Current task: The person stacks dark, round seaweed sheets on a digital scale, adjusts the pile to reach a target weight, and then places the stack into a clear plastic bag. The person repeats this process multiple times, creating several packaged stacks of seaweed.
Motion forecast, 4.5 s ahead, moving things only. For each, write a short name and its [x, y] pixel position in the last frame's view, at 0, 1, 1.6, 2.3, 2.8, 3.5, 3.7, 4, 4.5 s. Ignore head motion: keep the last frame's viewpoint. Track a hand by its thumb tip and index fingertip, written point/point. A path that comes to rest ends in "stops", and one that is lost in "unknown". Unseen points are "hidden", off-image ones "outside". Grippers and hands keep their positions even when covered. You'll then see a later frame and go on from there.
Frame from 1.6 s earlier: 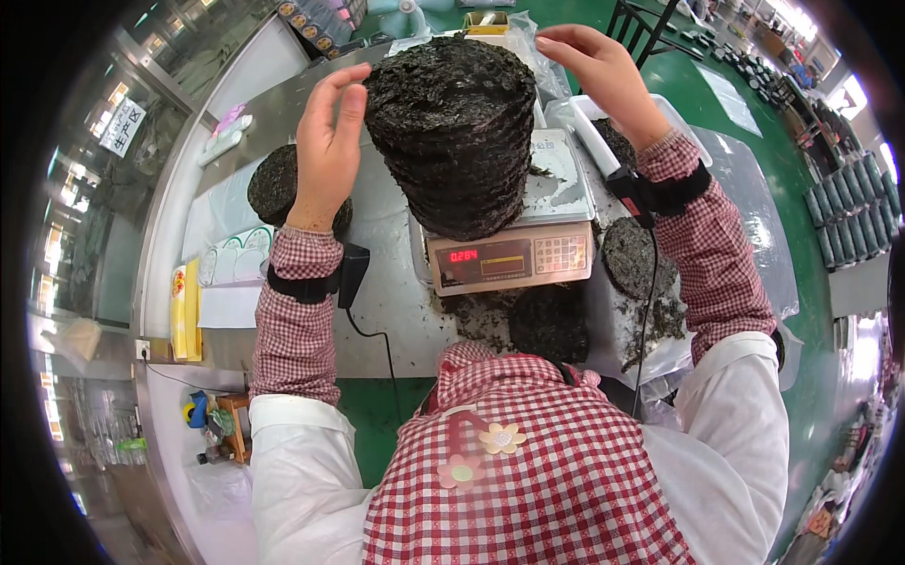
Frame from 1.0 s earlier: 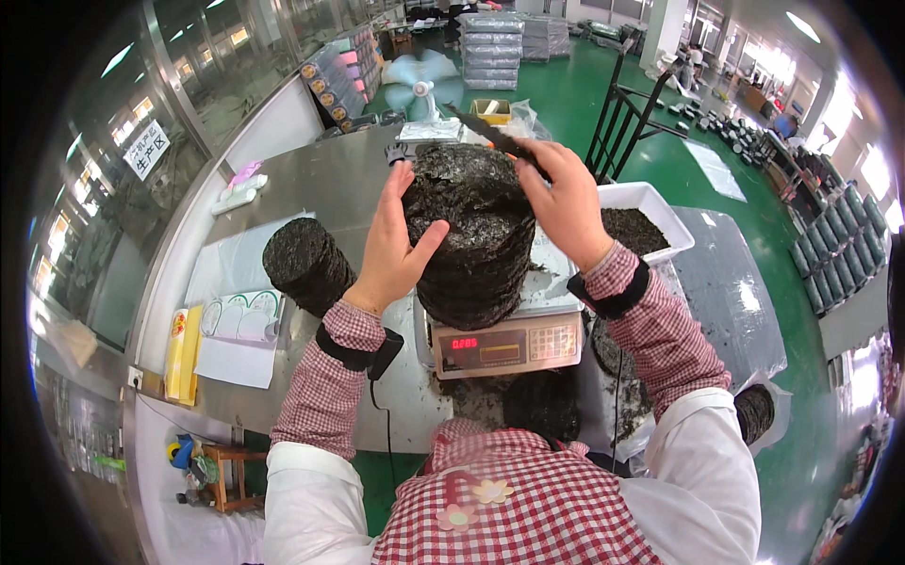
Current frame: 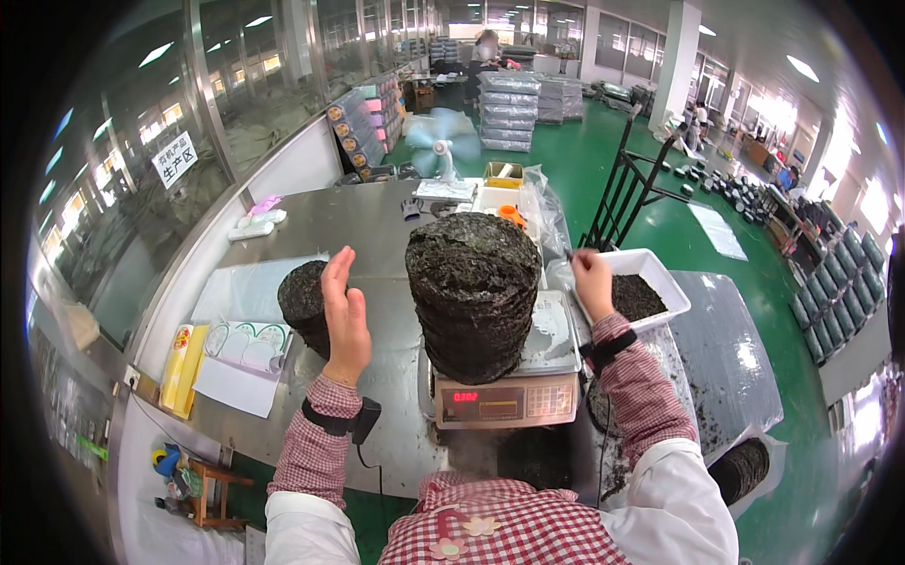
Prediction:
round dark seaweed sheet: hidden [473, 249] [474, 248] [491, 222] [583, 214] [493, 249] hidden hidden hidden
left hand: [359, 290]/[346, 250] [415, 278]/[390, 246] [453, 294]/[399, 251] [472, 301]/[415, 225] [452, 296]/[453, 249] [449, 300]/[465, 251] [446, 293]/[452, 241] [373, 284]/[393, 288] [398, 336]/[417, 356]
right hand: [570, 261]/[572, 260] [534, 225]/[536, 230] [530, 220]/[541, 246] [546, 213]/[538, 207] [630, 224]/[622, 220] [546, 245]/[536, 239] [569, 257]/[563, 250] [611, 257]/[609, 251] [478, 202]/[475, 178]

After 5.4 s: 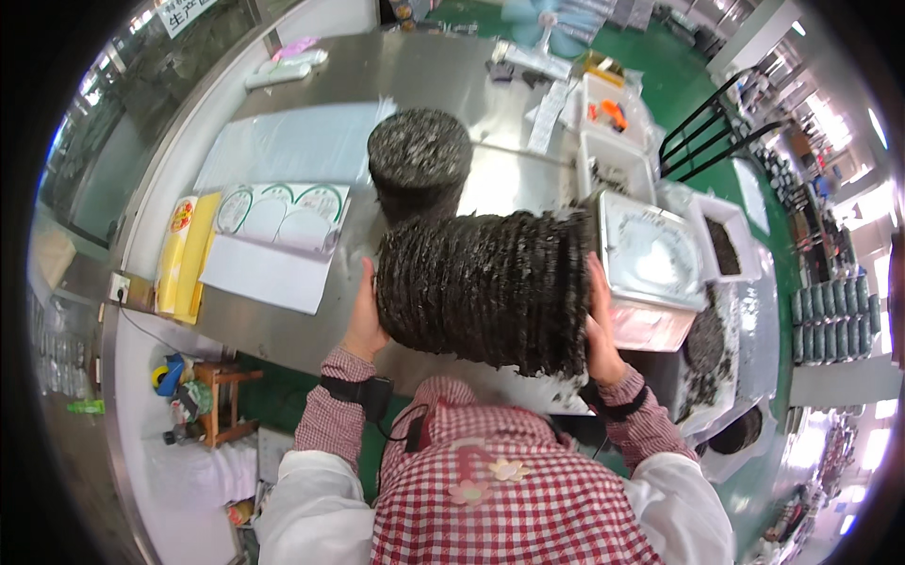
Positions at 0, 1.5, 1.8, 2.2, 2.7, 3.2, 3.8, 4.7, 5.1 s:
tall stack of round seaweed sheets: [484, 292] [505, 246] [513, 201] [506, 202] [526, 191] [570, 219] stops
round dark seaweed sheet: [704, 340] [704, 340] [704, 340] [704, 340] [704, 340] [704, 343] [724, 385] [731, 379] [731, 378]
round dark seaweed sheet: hidden hidden hidden hidden hidden hidden [683, 329] [716, 367] hidden
short stack of round seaweed sheets: hidden hidden hidden hidden hidden [709, 451] [709, 451] [705, 448] [766, 438]
left hand: [374, 259]/[417, 259] [436, 204]/[431, 193] [446, 164]/[445, 138] [442, 185]/[439, 153] [428, 149]/[420, 121] [653, 373]/[658, 358] [674, 341]/[654, 326] [695, 407]/[712, 391] [736, 446]/[729, 432]
right hand: [588, 314]/[592, 260] [478, 269]/[504, 229] [497, 206]/[516, 173] [478, 207]/[501, 173] [513, 176]/[545, 150] [678, 366]/[699, 352] [720, 404]/[719, 404] [688, 455]/[692, 453] [731, 455]/[744, 456]

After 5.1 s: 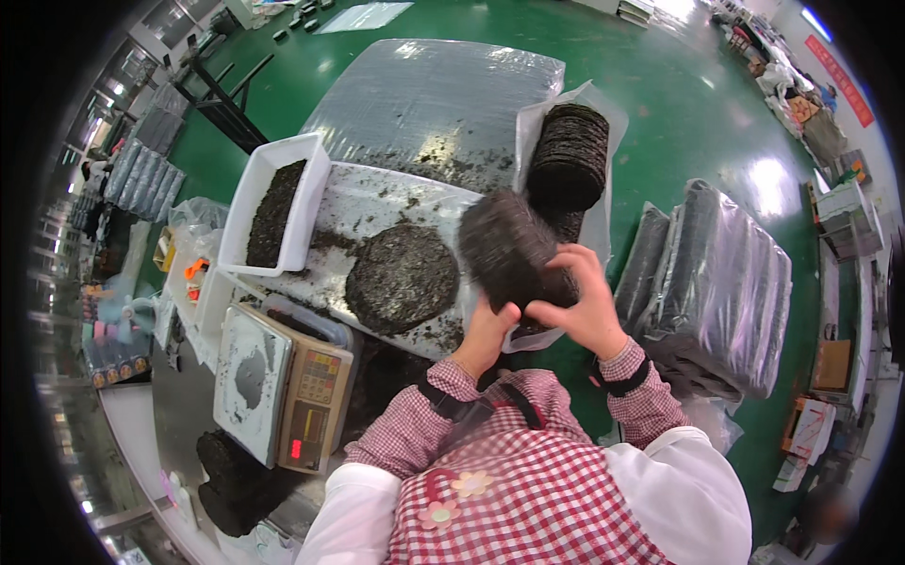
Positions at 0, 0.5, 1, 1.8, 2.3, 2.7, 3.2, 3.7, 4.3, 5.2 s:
short stack of round seaweed sheets: [515, 256] [334, 364] [340, 382] [299, 398] [309, 401] [313, 402] [317, 408] [322, 405] [327, 397] [318, 391]
thin bunch of round seaweed sheets: hidden hidden [398, 288] [382, 299] [378, 311] [383, 309] hidden hidden hidden hidden
round dark seaweed sheet: hidden hidden hidden hidden hidden hidden [406, 292] [392, 308] hidden hidden
left hand: [515, 304]/[508, 272] [343, 408]/[334, 379] [340, 414]/[349, 391] [316, 453]/[312, 404] [321, 447]/[317, 411] [338, 448]/[330, 404] [307, 455]/[319, 418] [340, 436]/[339, 399] [348, 438]/[338, 387] [348, 441]/[333, 385]
right hand: [538, 302]/[561, 262] [401, 375]/[388, 327] [447, 278]/[454, 246] [410, 306]/[425, 257] [437, 312]/[419, 284] [382, 430]/[350, 369] [465, 299]/[452, 270] [390, 437]/[350, 375] [388, 440]/[349, 372] [382, 439]/[350, 364]

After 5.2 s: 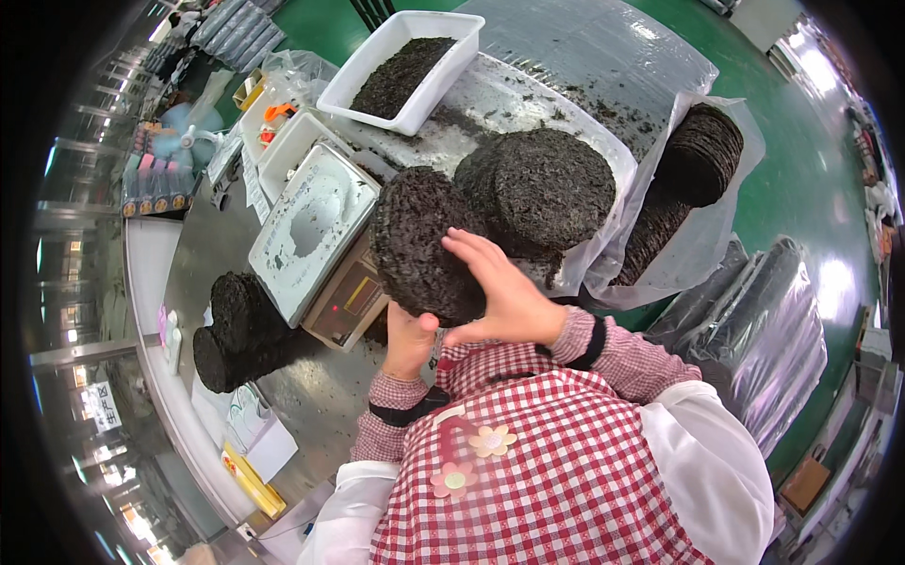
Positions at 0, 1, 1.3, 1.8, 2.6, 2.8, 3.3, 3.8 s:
short stack of round seaweed sheets: [430, 246] [445, 244] [448, 240] [430, 227] [431, 230] [415, 226] [416, 221] [469, 241]
round dark seaweed sheet: hidden hidden hidden [549, 179] [527, 197] [545, 184] [546, 186] [555, 180]
left hand: [426, 319]/[420, 255] [474, 319]/[441, 252] [445, 306]/[438, 258] [409, 270]/[404, 251] [419, 266]/[408, 241] [405, 265]/[389, 244] [410, 263]/[393, 239] [475, 312]/[446, 241]
right hand: [455, 333]/[457, 238] [471, 332]/[458, 247] [472, 320]/[463, 245] [553, 211]/[560, 176] [546, 214]/[543, 202] [581, 194]/[578, 182] [578, 193]/[614, 172] [480, 241]/[474, 187]

